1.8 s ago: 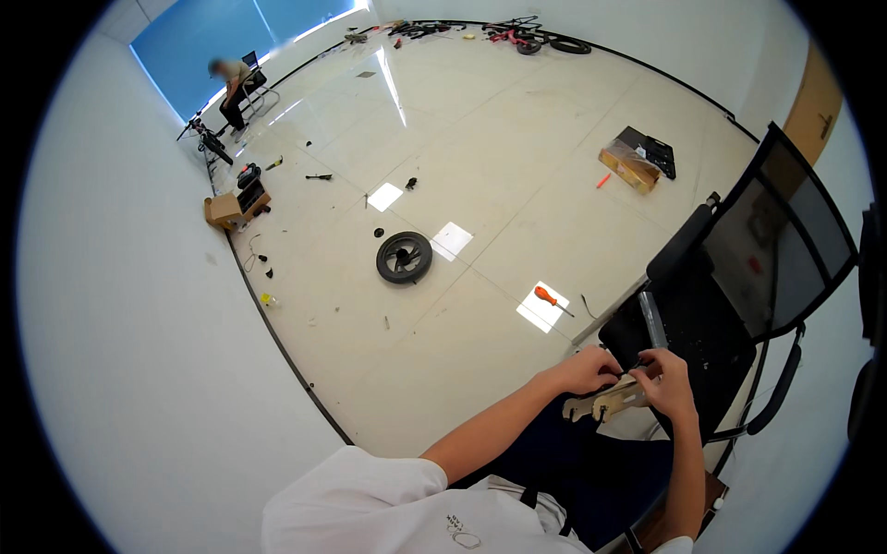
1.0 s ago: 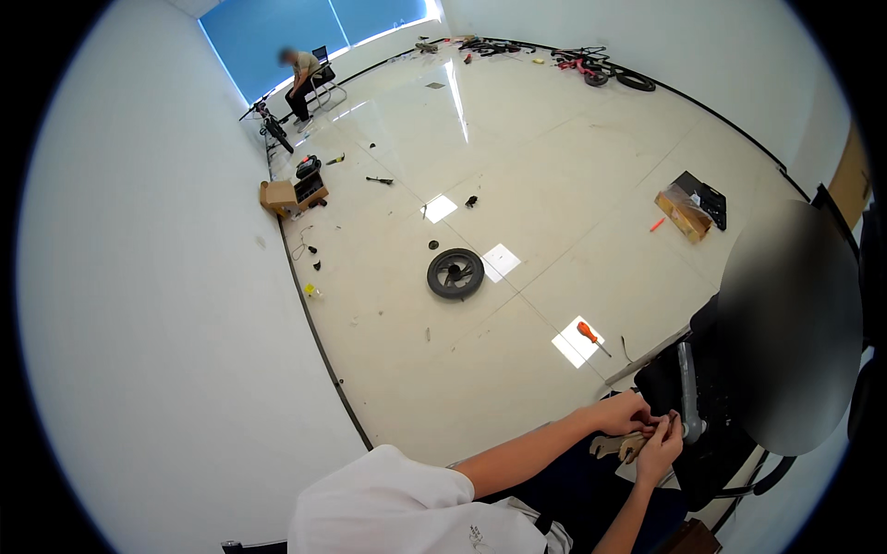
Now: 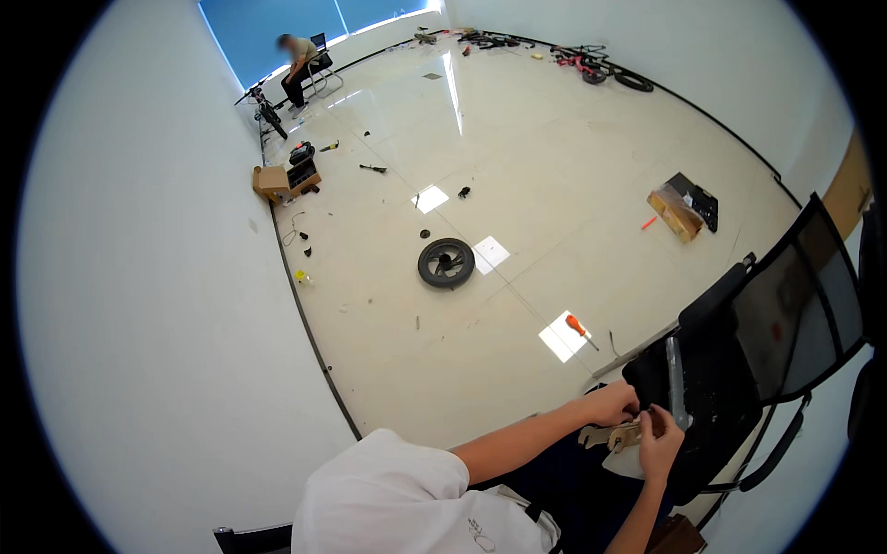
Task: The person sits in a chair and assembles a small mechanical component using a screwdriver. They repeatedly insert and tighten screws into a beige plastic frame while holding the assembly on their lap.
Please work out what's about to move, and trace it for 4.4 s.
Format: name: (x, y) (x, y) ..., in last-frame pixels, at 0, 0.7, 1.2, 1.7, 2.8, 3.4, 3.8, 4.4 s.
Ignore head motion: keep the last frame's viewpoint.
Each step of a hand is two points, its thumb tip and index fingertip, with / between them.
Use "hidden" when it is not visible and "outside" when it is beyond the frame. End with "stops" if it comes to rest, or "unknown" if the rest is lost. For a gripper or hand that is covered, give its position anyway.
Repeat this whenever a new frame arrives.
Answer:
beige bicycle fork with grey stem: (626, 434) (623, 431) (629, 429) (633, 431) (645, 429) (645, 430) (624, 430) (624, 437)
small black brake part: (639, 417) (637, 405) (634, 403) (636, 403) (618, 418) (629, 412) (639, 410) (642, 411)
left hand: (626, 420)/(629, 415) (625, 410)/(633, 406) (625, 402)/(631, 398) (629, 405)/(632, 400) (628, 412)/(628, 407) stops
right hand: (643, 417)/(651, 407) (647, 411)/(646, 395) (654, 399)/(651, 391) (657, 387)/(646, 388) (484, 463)/(483, 444) (543, 532)/(540, 513) (644, 411)/(649, 408) (649, 402)/(643, 404)

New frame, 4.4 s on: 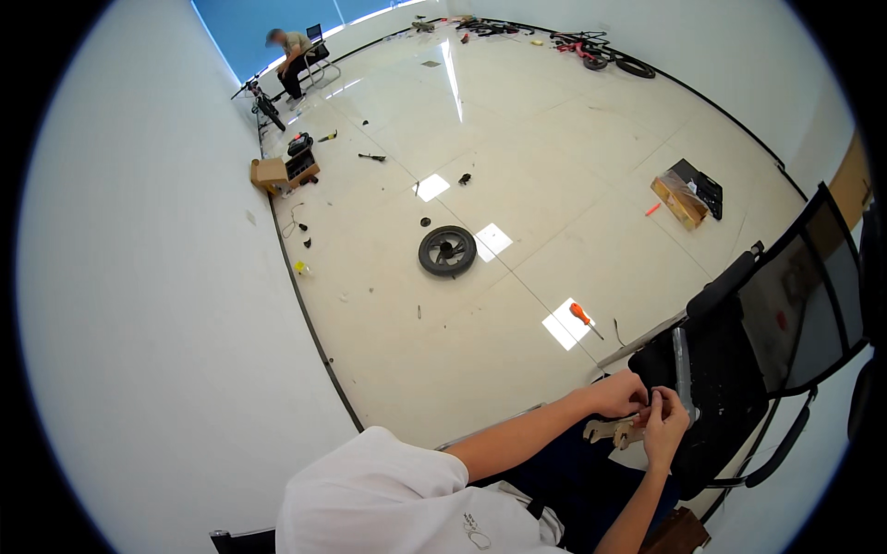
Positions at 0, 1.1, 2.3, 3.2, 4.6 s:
left hand: (637, 409)/(637, 408) (644, 407)/(645, 402) (640, 393)/(638, 388) (634, 400)/(638, 395) (633, 397)/(633, 390)

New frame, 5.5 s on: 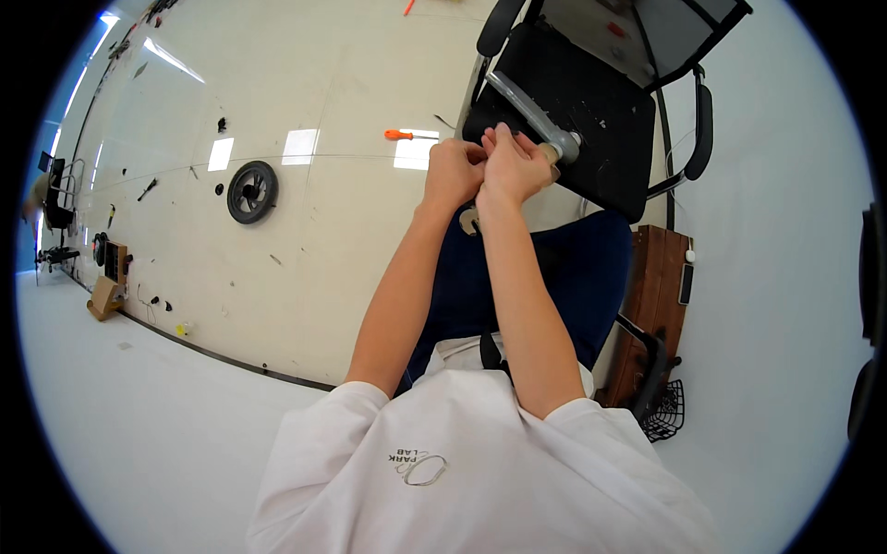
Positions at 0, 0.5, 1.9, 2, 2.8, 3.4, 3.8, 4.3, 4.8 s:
beige bicycle fork with grey stem: (545, 154) (551, 158) (514, 196) (518, 197) (515, 193) (512, 194) (519, 192) (521, 193) (529, 186)
left hand: (490, 161)/(485, 155) (499, 157)/(493, 162) (495, 179)/(501, 168) (497, 182)/(505, 171) (499, 182)/(505, 173) (502, 178)/(498, 176) (503, 178)/(504, 176) (506, 177)/(511, 170) (510, 177)/(513, 173)
right hand: (503, 125)/(511, 134) (507, 129)/(511, 131) (520, 152)/(500, 147) (527, 161)/(506, 157) (526, 157)/(511, 149) (511, 149)/(513, 133) (512, 152)/(508, 151) (523, 158)/(515, 141) (537, 150)/(525, 138)

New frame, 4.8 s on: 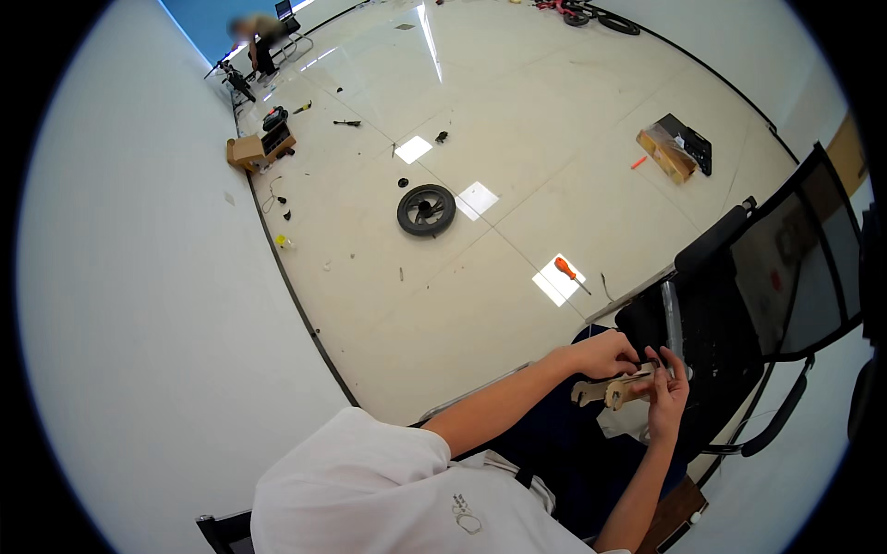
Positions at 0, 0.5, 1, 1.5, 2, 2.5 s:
beige bicycle fork with grey stem: (636, 388) (618, 404) (626, 402) stops
small black brake part: (642, 367) (634, 384) (639, 379) (644, 377) (642, 380) (641, 373)
left hand: (629, 372)/(633, 371) (612, 375)/(616, 376) (617, 384)/(626, 380) (624, 385)/(632, 381) (625, 387)/(632, 379) (622, 377)/(630, 373)
right hand: (662, 366)/(660, 350) (651, 344)/(647, 341) (668, 364)/(660, 360) (655, 379)/(656, 370) (648, 390)/(656, 376) (664, 370)/(658, 357)

